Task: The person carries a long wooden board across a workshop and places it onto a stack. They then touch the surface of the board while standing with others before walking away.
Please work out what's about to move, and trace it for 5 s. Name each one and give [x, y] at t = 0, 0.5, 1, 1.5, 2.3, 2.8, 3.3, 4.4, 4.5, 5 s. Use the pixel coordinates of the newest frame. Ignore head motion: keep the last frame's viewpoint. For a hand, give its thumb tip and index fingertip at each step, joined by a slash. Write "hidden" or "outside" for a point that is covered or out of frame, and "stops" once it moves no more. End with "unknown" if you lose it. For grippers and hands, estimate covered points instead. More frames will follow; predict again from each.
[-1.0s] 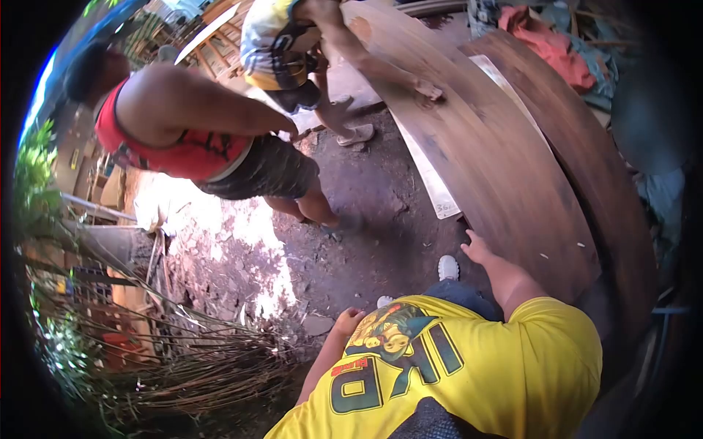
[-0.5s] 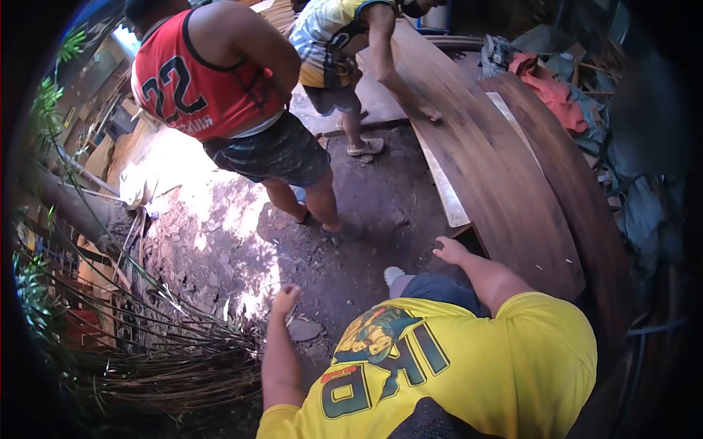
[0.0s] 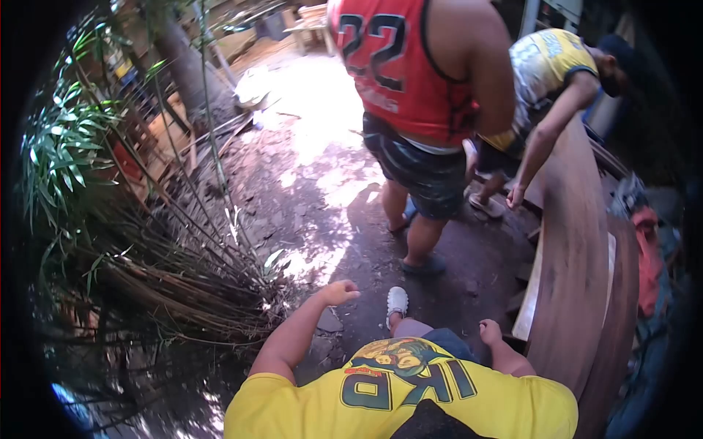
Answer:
left hand: [357, 292]/[354, 289] [324, 262]/[321, 264] [315, 218]/[315, 215] [305, 171]/[303, 173] [297, 116]/[295, 120] [297, 77]/[298, 79] [302, 50]/[299, 54] [331, 26]/[330, 29] [334, 22]/[333, 25] [340, 25]/[338, 28]
right hand: [481, 325]/[481, 323] [391, 233]/[398, 243] [324, 195]/[332, 200] [315, 163]/[321, 168] [329, 108]/[331, 111] [369, 79]/[377, 82] [386, 47]/[399, 49] [366, 9]/[368, 11] [367, 4]/[369, 6] outside

